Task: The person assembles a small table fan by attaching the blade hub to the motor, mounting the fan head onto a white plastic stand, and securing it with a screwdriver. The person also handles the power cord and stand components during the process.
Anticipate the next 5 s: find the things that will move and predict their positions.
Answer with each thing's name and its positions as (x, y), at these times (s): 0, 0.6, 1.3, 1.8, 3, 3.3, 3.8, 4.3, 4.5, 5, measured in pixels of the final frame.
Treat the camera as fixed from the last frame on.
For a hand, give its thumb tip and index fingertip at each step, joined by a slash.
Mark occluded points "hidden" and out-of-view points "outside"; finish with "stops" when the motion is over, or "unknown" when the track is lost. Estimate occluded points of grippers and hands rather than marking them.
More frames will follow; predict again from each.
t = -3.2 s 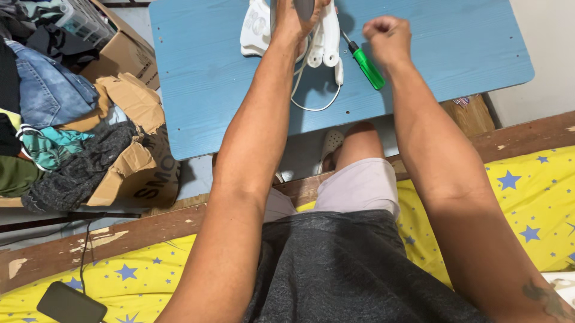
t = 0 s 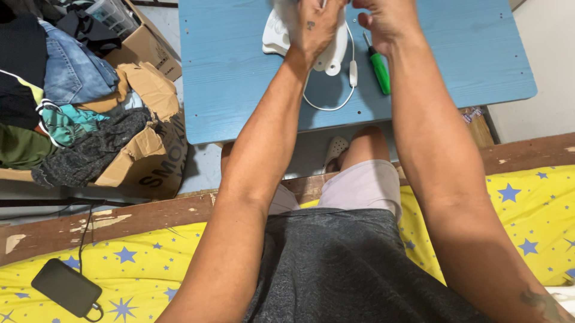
fan head with grey blades and white arm: (329, 22) (302, 17) (283, 12) (258, 12) (220, 10) (222, 14) (221, 21) (215, 23) (213, 24) (214, 30)
green-handled screwdriver: (378, 68) (372, 49) (348, 15) (305, 6) outside outside (233, 4) (231, 12) (226, 12) (247, 27)
white plastic fan clip base: (279, 31) hidden hidden (299, 39) (271, 4) stops
white power cord with switch: (338, 108) (331, 108) (326, 114) (316, 107) (283, 85) (280, 82) (274, 84) (266, 84) (261, 88) (248, 90)
left hand: outside/(338, 3) outside/(329, 10) outside/(316, 0) outside (218, 15)/(232, 8) (219, 17)/(223, 16) (234, 32)/(218, 18) (222, 24)/(210, 15) (219, 27)/(210, 20) (211, 28)/(204, 24)

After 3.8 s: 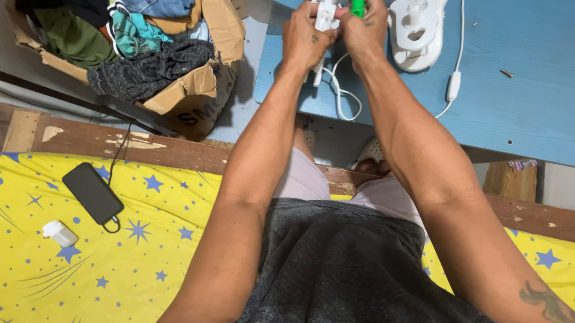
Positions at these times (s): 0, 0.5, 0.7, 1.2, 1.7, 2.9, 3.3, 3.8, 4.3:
fan head with grey blades and white arm: (325, 15) (320, 16) (317, 16) (315, 22) (314, 24) (320, 25) stops
green-handled screwdriver: (358, 8) (351, 15) (346, 13) (362, 37) (360, 35) (368, 32) (368, 35) (369, 31) (362, 33)
white power cord with switch: (352, 97) (344, 95) (337, 97) (323, 94) (323, 94) (328, 98) stops
left hand: (335, 31)/(324, 11) (327, 20)/(318, 7) (322, 22)/(315, 11) (313, 20)/(306, 13) (314, 21)/(307, 15) (311, 29)/(313, 13) (319, 34)/(315, 16) stops
right hand: (343, 15)/(348, 4) (339, 28)/(340, 5) (336, 28)/(340, 7) (361, 49)/(365, 27) (358, 46)/(362, 24) (363, 41)/(370, 26) (363, 46)/(371, 29) (367, 42)/(373, 33) (368, 42)/(374, 31)

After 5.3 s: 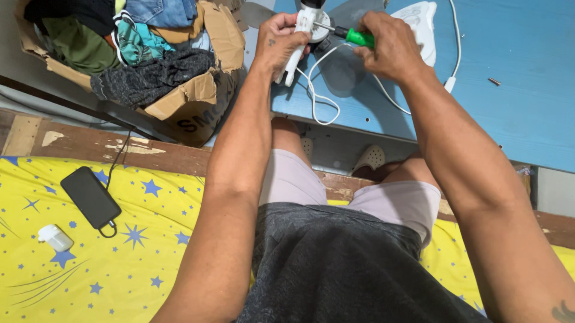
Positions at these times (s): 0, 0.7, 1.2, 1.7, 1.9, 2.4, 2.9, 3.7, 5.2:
green-handled screwdriver: (357, 37) (355, 35) (347, 37) (349, 43) (350, 37) (347, 40) (341, 50) (345, 53) (352, 44)
white power cord with switch: (320, 97) (318, 96) (318, 96) (313, 96) (310, 100) (321, 61) (324, 67) stops
left hand: (309, 36)/(307, 20) (307, 35)/(301, 19) (304, 35)/(298, 21) (306, 39)/(297, 21) (306, 41)/(293, 14) (304, 43)/(290, 20) (302, 45)/(292, 20) stops
right hand: (357, 47)/(364, 30) (355, 47)/(363, 34) (348, 47)/(357, 39) (347, 53)/(358, 33) (350, 48)/(358, 37) (350, 49)/(353, 41) (345, 55)/(349, 52) (347, 62)/(351, 51) (352, 57)/(362, 43)

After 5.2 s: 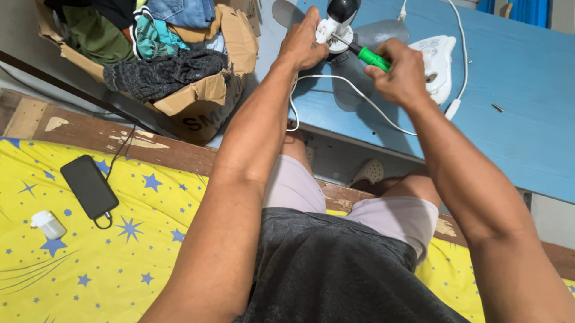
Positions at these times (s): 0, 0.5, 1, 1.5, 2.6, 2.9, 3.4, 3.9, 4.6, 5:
left hand: (324, 47)/(316, 23) (323, 48)/(316, 25) (326, 46)/(317, 22) (323, 47)/(315, 22) (323, 12)/(320, 23) (325, 10)/(320, 25) (326, 10)/(322, 26) (325, 20)/(324, 22) (329, 29)/(324, 19) (328, 37)/(320, 24)
right hand: (368, 69)/(379, 56) (369, 66)/(375, 55) (373, 68)/(378, 54) (363, 73)/(370, 61) (371, 66)/(377, 49) (366, 57)/(367, 48) (373, 64)/(378, 50) (372, 70)/(383, 56) (369, 64)/(378, 60) (370, 62)/(379, 52)

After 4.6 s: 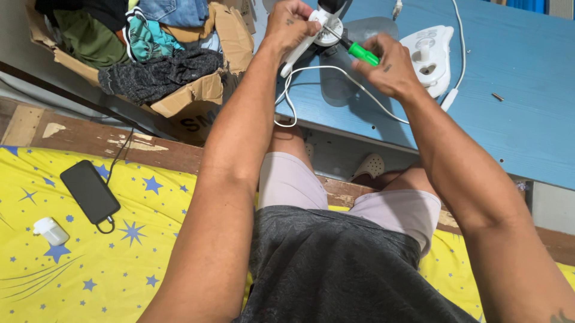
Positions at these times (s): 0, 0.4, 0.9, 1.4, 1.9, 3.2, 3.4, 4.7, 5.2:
green-handled screwdriver: (360, 53) (361, 47) (354, 51) (350, 45) (351, 56) (343, 45) (347, 46) (348, 44) (350, 50)
left hand: (319, 26)/(314, 17) (319, 34)/(310, 22) (317, 39)/(306, 23) (316, 29)/(308, 14) (317, 36)/(313, 16) (316, 37)/(313, 6) (317, 34)/(315, 3) (319, 32)/(318, 2) (319, 33)/(322, 3)
right hand: (360, 60)/(369, 56) (361, 58)/(370, 47) (358, 54)/(360, 60) (357, 53)/(365, 39) (357, 67)/(365, 51) (361, 60)/(370, 47) (357, 58)/(363, 56) (365, 55)/(373, 40) (366, 50)/(366, 56)

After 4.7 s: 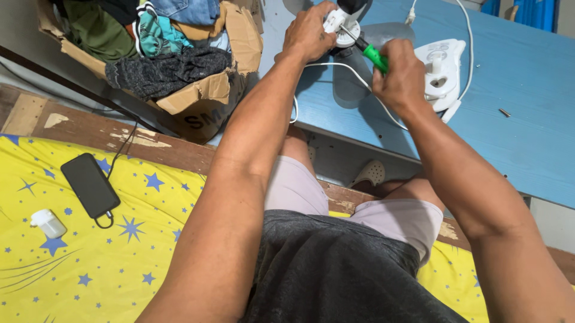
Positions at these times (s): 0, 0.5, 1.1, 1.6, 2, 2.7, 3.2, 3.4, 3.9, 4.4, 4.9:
fan head with grey blades and white arm: (342, 27) (345, 30) (345, 30) (335, 30) (336, 33) (338, 32) (339, 32) (339, 34) (340, 36) stops
green-handled screwdriver: (373, 56) (372, 61) (394, 66) (386, 70) (398, 86) stops
white power cord with switch: (347, 66) (347, 66) (353, 73) (328, 102) (334, 100) (341, 102) (358, 112) (355, 85) (361, 92) (355, 107) (358, 119)
left hand: (331, 39)/(332, 10) (331, 40)/(337, 12) (336, 34)/(335, 39) (344, 39)/(345, 35) (337, 30)/(344, 35) (338, 29)/(345, 32) (339, 29)/(345, 32) (343, 28)/(348, 32) (340, 21)/(344, 26) (344, 19)/(348, 25) (346, 18)/(348, 28)
right hand: (376, 66)/(385, 52) (377, 61)/(376, 67) (387, 73)/(395, 64) (373, 98)/(395, 65) (376, 103)/(394, 76) (337, 78)/(335, 85) (347, 79)/(351, 82) (349, 86)/(356, 90) (372, 98)/(374, 102) (350, 79)/(353, 78) (347, 78)/(351, 80)

